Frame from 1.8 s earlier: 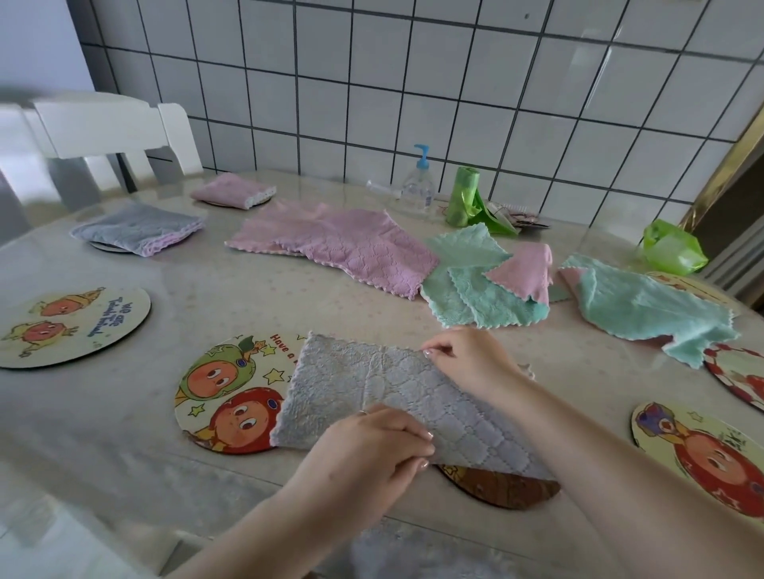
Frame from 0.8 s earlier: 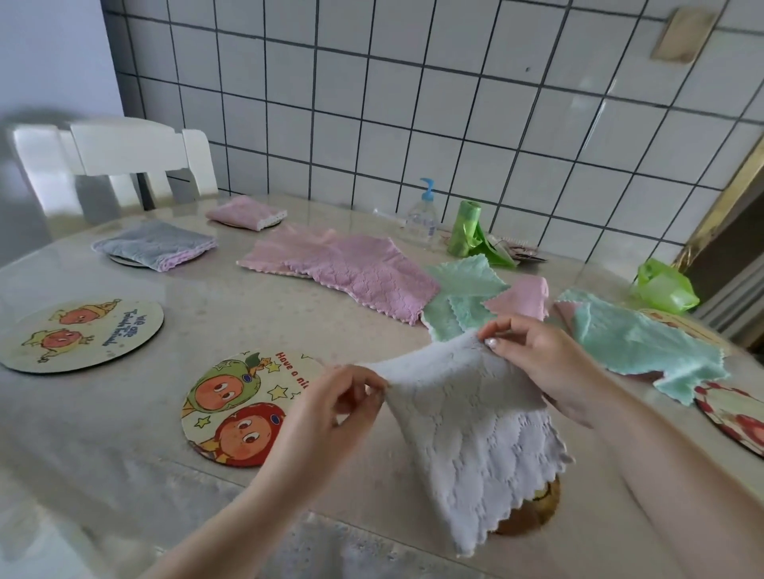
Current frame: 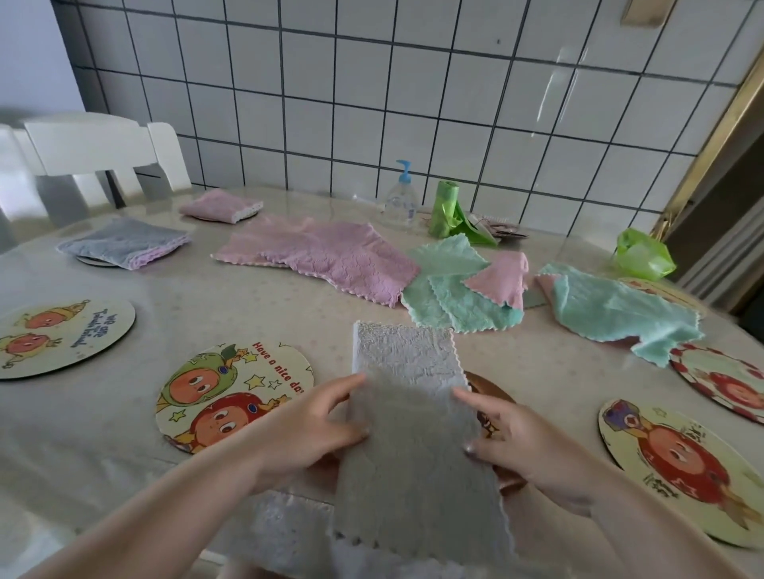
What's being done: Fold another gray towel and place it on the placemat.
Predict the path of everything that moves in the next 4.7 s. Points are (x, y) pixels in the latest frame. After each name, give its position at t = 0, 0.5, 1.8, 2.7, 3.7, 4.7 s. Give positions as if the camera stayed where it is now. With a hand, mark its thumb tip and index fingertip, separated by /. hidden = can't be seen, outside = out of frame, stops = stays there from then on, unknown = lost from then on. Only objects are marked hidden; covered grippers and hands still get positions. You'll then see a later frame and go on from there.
gray towel with purple backing: (415, 436) (416, 440) (409, 369) (404, 378) (401, 360) (94, 332)
left hand: (377, 420)/(379, 366) (338, 451)/(376, 428) (372, 346)/(359, 309) (398, 379)/(402, 335) (349, 363)/(361, 320) (2, 315)/(43, 292)
right hand: (457, 446)/(446, 387) (491, 467)/(447, 435) (455, 372)/(453, 345) (417, 366)/(409, 332) (434, 368)/(428, 323) (90, 345)/(87, 337)

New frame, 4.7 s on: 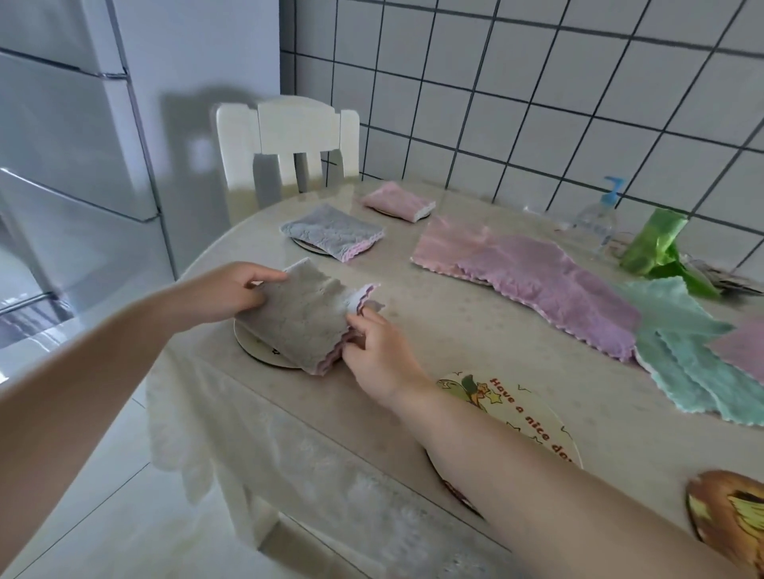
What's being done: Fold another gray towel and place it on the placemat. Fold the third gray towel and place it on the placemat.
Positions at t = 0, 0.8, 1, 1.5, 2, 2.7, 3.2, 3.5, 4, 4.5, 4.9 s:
gray towel with purple backing: (304, 316) (326, 331) (312, 302) stops
gray towel with purple backing: (555, 284) (555, 284) (555, 284) (555, 284) (582, 262) (763, 274) outside outside outside outside outside
left hand: (264, 295)/(292, 277) (353, 313)/(346, 285) (440, 304)/(446, 291) (567, 358)/(555, 330) (549, 274)/(534, 272) (706, 88)/(708, 72) outside outside/(738, 309) (693, 523)/(655, 526) (644, 425)/(629, 420) (634, 447)/(631, 440)
right hand: (344, 347)/(334, 334) (371, 338)/(369, 305) (475, 331)/(468, 312) (600, 362)/(584, 343) (686, 286)/(676, 263) outside outside outside outside outside outside

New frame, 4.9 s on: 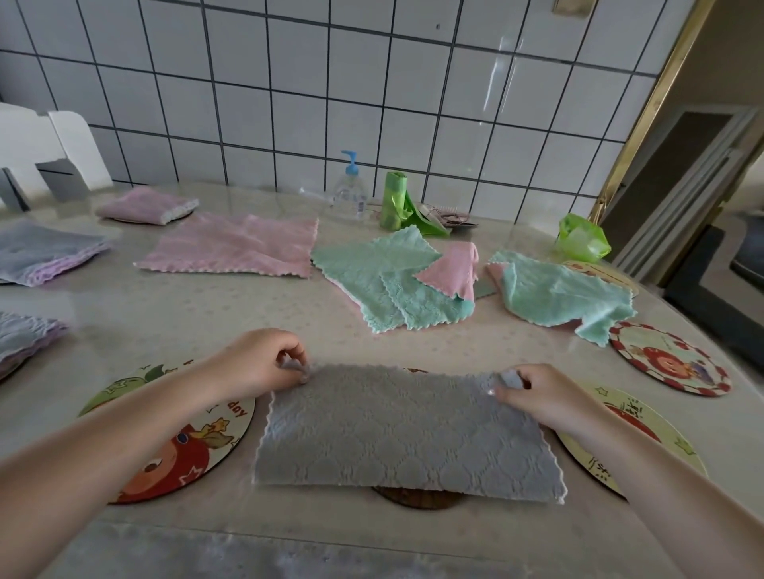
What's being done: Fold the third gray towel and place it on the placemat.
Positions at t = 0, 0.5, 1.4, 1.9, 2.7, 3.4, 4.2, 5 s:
gray towel with purple backing: (408, 430) (407, 425) (408, 424) (408, 424) (414, 425) (413, 440) (393, 490) (392, 390)
left hand: (312, 377)/(309, 372) (313, 373)/(303, 367) (413, 447)/(403, 381) (374, 457)/(382, 396) (410, 475)/(417, 480) (360, 407)/(359, 357) (307, 488)/(351, 445) (356, 382)/(364, 356)
right hand: (485, 387)/(507, 403) (503, 382)/(510, 382) (401, 439)/(404, 382) (459, 405)/(453, 385) (410, 372)/(410, 369) (449, 374)/(420, 330) (477, 485)/(435, 452) (439, 383)/(434, 362)

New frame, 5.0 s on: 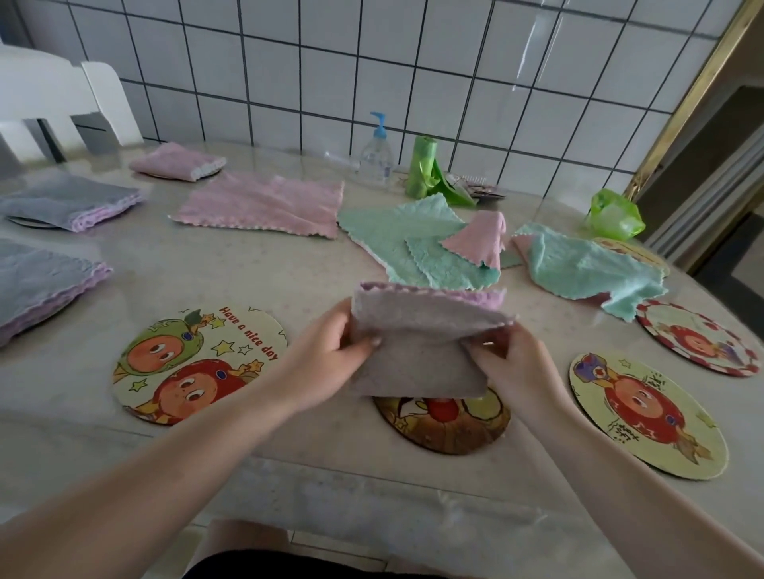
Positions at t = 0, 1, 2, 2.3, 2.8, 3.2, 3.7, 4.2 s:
gray towel with purple backing: (423, 340) (421, 341) (410, 343) (359, 302) (205, 344) (202, 346) (199, 327) (199, 327)
left hand: (386, 332)/(396, 307) (391, 324)/(397, 276) (356, 342)/(381, 321) (310, 303)/(324, 264) (145, 331)/(185, 298) (166, 325)/(182, 266) (199, 357)/(226, 298) (219, 255)/(217, 237)
right hand: (465, 340)/(462, 320) (451, 320)/(449, 289) (456, 345)/(444, 313) (410, 322)/(405, 270) (250, 366)/(256, 319) (244, 348)/(258, 297) (208, 376)/(240, 320) (314, 265)/(313, 243)

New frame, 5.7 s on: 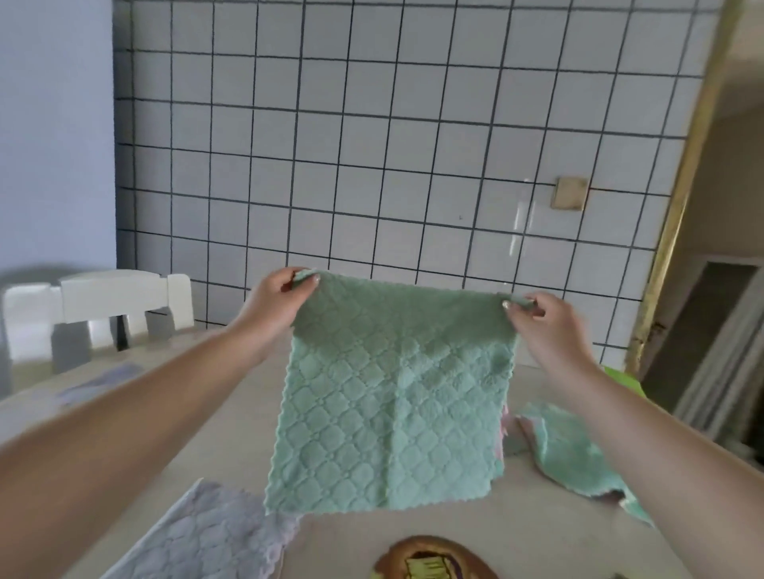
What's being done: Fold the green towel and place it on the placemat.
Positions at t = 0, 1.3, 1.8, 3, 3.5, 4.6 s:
green towel with pink backing: (396, 394) outside outside outside outside outside
left hand: (318, 273)/(321, 277) (355, 530)/(354, 536) (360, 512)/(350, 515) outside outside outside/(415, 538)
right hand: (505, 300)/(514, 318) (586, 576)/outside (562, 550)/(562, 573) (462, 543)/(469, 555) (446, 543)/(450, 540) outside/(479, 551)

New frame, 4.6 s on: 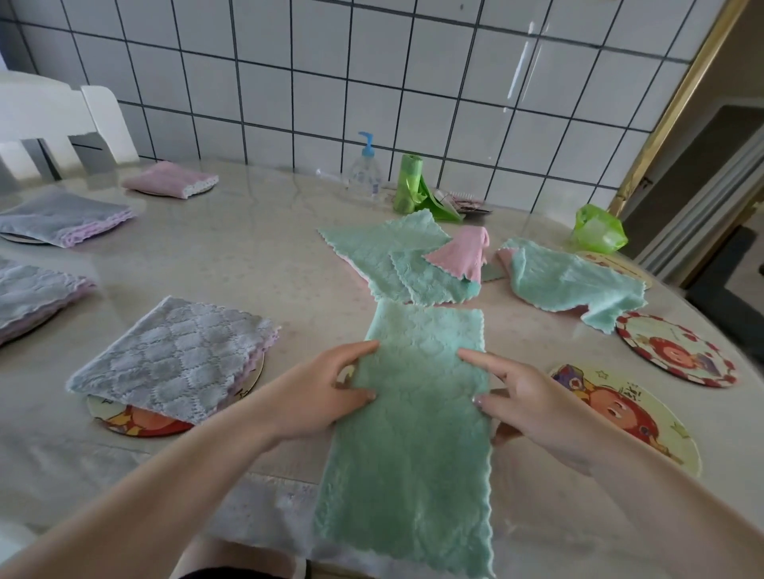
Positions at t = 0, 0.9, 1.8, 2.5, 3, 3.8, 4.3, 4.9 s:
green towel with pink backing: (415, 430) (412, 437) (427, 357) (421, 354) (426, 355) (427, 371) (427, 390) (418, 403)
left hand: (380, 386)/(389, 336) (323, 476)/(361, 455) (393, 341)/(386, 312) (409, 354)/(406, 318) (382, 344)/(383, 309) (382, 368)/(397, 334) (369, 394)/(399, 370) (408, 305)/(422, 304)
right hand: (467, 396)/(450, 343) (470, 525)/(455, 482) (470, 331)/(459, 347) (427, 357)/(430, 324) (477, 362)/(474, 340) (477, 384)/(467, 352) (463, 409)/(457, 363) (463, 307)/(459, 286)

